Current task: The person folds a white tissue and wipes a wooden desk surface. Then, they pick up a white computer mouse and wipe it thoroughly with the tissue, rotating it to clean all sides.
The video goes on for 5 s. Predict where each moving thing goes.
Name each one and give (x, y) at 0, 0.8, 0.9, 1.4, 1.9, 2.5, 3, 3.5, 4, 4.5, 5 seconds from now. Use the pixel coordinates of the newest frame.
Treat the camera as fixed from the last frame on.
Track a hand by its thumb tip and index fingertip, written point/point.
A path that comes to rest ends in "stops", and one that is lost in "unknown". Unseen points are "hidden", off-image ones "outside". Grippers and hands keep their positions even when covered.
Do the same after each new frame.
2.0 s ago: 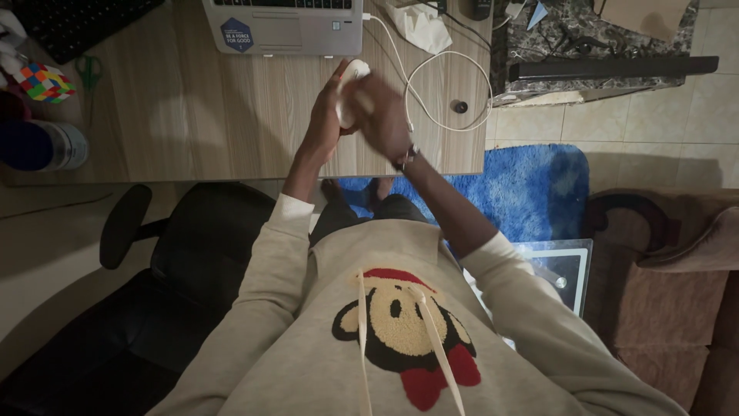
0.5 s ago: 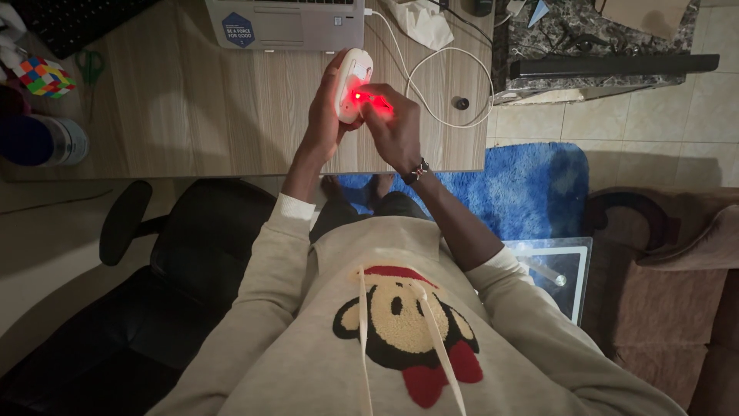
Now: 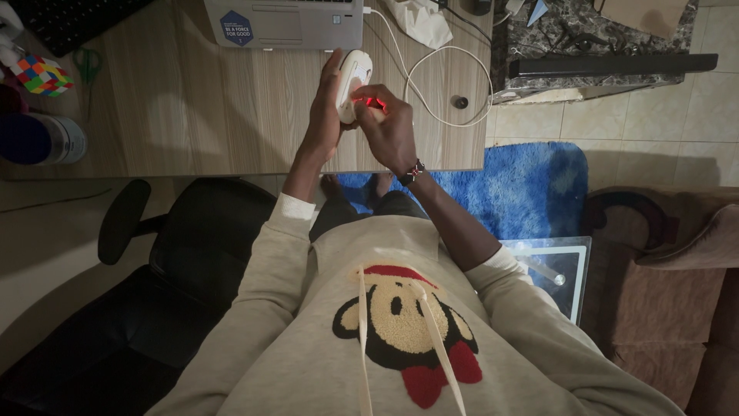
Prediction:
white computer mouse: (352, 87) (351, 89) (349, 90) (349, 93) (353, 81) (354, 84) (355, 85) (361, 86) (356, 88) (351, 76) (334, 80)
small folded white tissue: (374, 109) (361, 103) (356, 109) (368, 86) (364, 112) hidden hidden hidden hidden (401, 66) (370, 61)
left hand: (334, 73)/(339, 47) (334, 77)/(352, 59) (331, 76)/(349, 60) (333, 79)/(353, 73) (332, 70)/(338, 43) (338, 71)/(345, 41) (338, 76)/(349, 37) (347, 79)/(355, 38) (337, 76)/(351, 36) (335, 69)/(340, 21) (319, 55)/(357, 30)
right hand: (361, 104)/(357, 95) (352, 99)/(352, 85) (348, 106)/(347, 95) (355, 86)/(354, 75) (355, 100)/(355, 99) (366, 57)/(367, 57) (369, 63)/(369, 56) (374, 53)/(370, 49) (357, 78)/(359, 70) (419, 47)/(409, 31) (374, 73)/(380, 37)

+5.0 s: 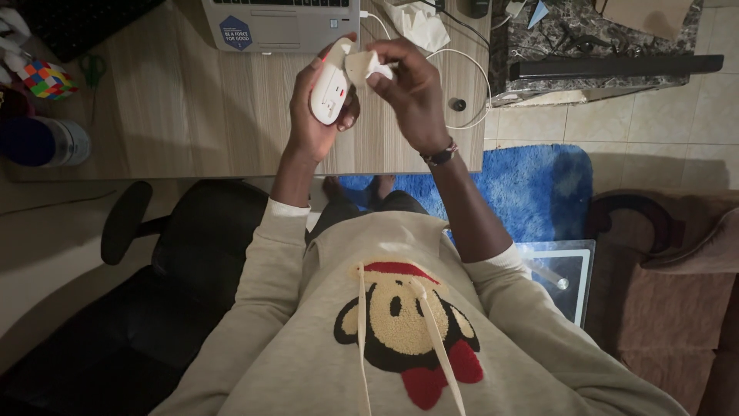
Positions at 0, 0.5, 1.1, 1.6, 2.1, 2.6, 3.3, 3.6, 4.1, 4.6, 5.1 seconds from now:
white computer mouse: (331, 86) (332, 85) (337, 87) (339, 87) (341, 77) (349, 83) (353, 78) (322, 66) (320, 76) stops
small folded white tissue: (366, 67) (350, 92) (353, 108) (374, 67) (360, 98) (360, 69) (359, 75) (335, 97) (354, 87) (330, 67) (327, 65)
left hand: (316, 62)/(354, 37) (319, 64)/(353, 47) (326, 67)/(353, 48) (322, 63)/(359, 51) (328, 54)/(359, 28) (337, 71)/(354, 30) (341, 64)/(351, 24) (302, 53)/(309, 23) (286, 45)/(330, 48) (309, 43)/(342, 42) (305, 53)/(335, 40)
right hand: (371, 79)/(375, 44) (341, 112)/(331, 96) (339, 100)/(338, 88) (377, 59)/(376, 54) (338, 104)/(334, 97) (367, 47)/(367, 43) (360, 44)/(361, 40) (335, 114)/(333, 74) (346, 98)/(348, 72) (321, 81)/(321, 58) (317, 74)/(325, 60)

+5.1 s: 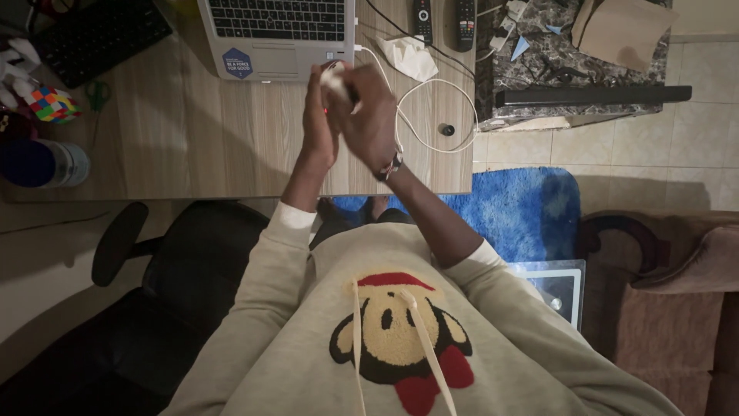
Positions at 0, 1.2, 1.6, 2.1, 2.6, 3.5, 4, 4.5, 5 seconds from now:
white computer mouse: (331, 92) (337, 102) (339, 107) (328, 95) (324, 98) (330, 96) (332, 90) stops
small folded white tissue: (336, 83) (374, 74) (348, 94) (331, 102) (340, 86) (343, 99) (343, 88) stops
left hand: (314, 73)/(341, 62) (309, 65)/(357, 69) (323, 68)/(355, 66) (316, 67)/(352, 54) (299, 64)/(349, 50) (306, 67)/(345, 54) (303, 55)/(349, 50) (311, 61)/(348, 50) (310, 64)/(350, 53)
right hand: (326, 92)/(334, 79) (380, 70)/(379, 59) (346, 89)/(349, 73) (334, 92)/(335, 69) (338, 86)/(341, 73) (342, 109)/(339, 91) (346, 105)/(340, 78) (343, 96)/(334, 79) (346, 99)/(336, 84)

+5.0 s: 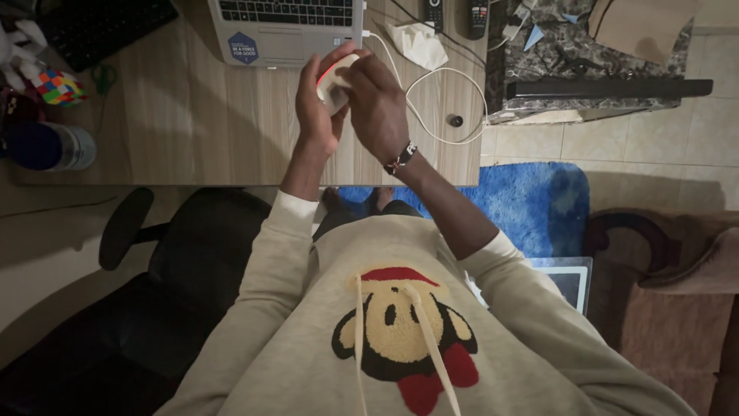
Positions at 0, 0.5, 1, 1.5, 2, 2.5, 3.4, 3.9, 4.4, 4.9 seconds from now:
small folded white tissue: (344, 79) (377, 70) (362, 76) (347, 84) (363, 73) (340, 81) (341, 85) (342, 82) (333, 93) (382, 66)
left hand: (312, 57)/(353, 45) (286, 49)/(356, 38) (287, 48)/(364, 47) (287, 57)/(361, 61) (295, 48)/(352, 46) (318, 65)/(350, 45) (313, 65)/(345, 45) (311, 70)/(339, 51) (304, 69)/(339, 50) (303, 60)/(351, 43)
right hand: (348, 93)/(338, 78) (374, 72)/(373, 53) (366, 85)/(355, 63) (351, 85)/(350, 67) (353, 76)/(356, 58) (342, 80)/(342, 68) (328, 91)/(325, 78) (332, 90)/(333, 80) (322, 97)/(323, 84) (377, 67)/(375, 53)

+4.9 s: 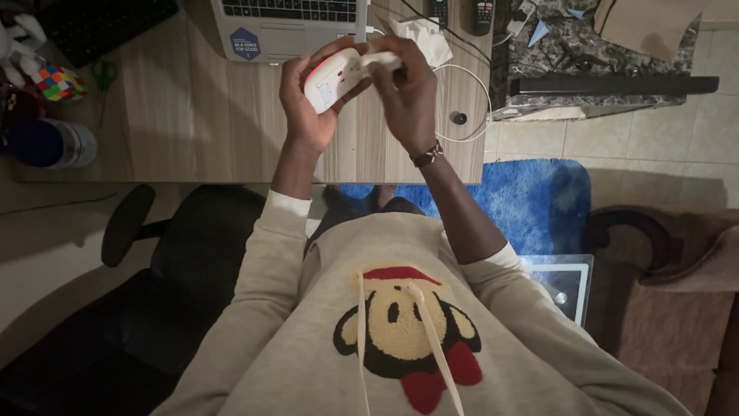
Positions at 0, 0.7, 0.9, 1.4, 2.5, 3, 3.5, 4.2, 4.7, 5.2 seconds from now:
white computer mouse: (334, 80) (330, 82) (328, 86) (328, 79) (341, 73) (331, 63) (336, 63) (343, 71) (345, 72) (337, 73)
small folded white tissue: (382, 61) (339, 77) (333, 90) (328, 95) (413, 47) (387, 52) (360, 57) (368, 53) (371, 50) (353, 71)
left hand: (302, 55)/(351, 38) (300, 57)/(347, 47) (300, 59)/(346, 52) (295, 63)/(339, 50) (291, 51)/(347, 28) (307, 52)/(331, 17) (319, 50)/(338, 17) (330, 56)/(343, 24) (334, 66)/(345, 35) (322, 57)/(342, 36)
right hand: (378, 62)/(376, 48) (334, 88)/(330, 75) (334, 93)/(331, 74) (335, 95)/(331, 76) (406, 54)/(415, 35) (381, 61)/(382, 33) (349, 55)/(352, 44) (362, 50)/(362, 39) (360, 50)/(358, 45) (337, 76)/(339, 66)

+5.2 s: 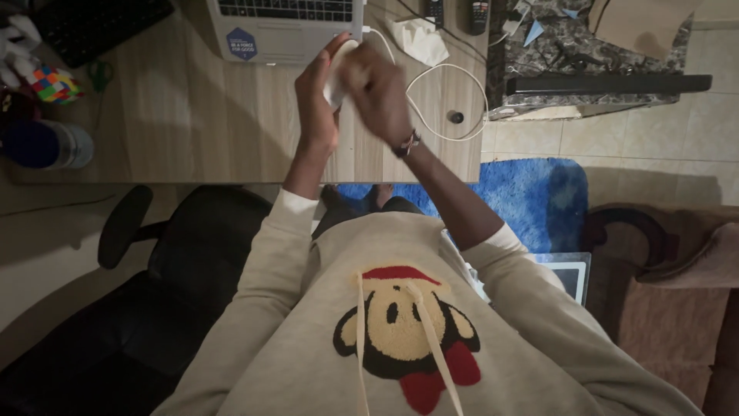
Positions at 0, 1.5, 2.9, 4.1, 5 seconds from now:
white computer mouse: (338, 74) (345, 73) (356, 61) (340, 77) (340, 71)
small folded white tissue: (354, 72) (401, 55) (356, 83) (343, 77) (346, 81)
left hand: (324, 58)/(343, 37) (322, 58)/(345, 31) (335, 64)/(350, 27) (310, 52)/(358, 42) (315, 47)/(359, 41)
right hand: (339, 77)/(341, 66) (392, 51)/(397, 39) (358, 60)/(357, 65) (346, 91)/(343, 72) (340, 85)/(342, 68)

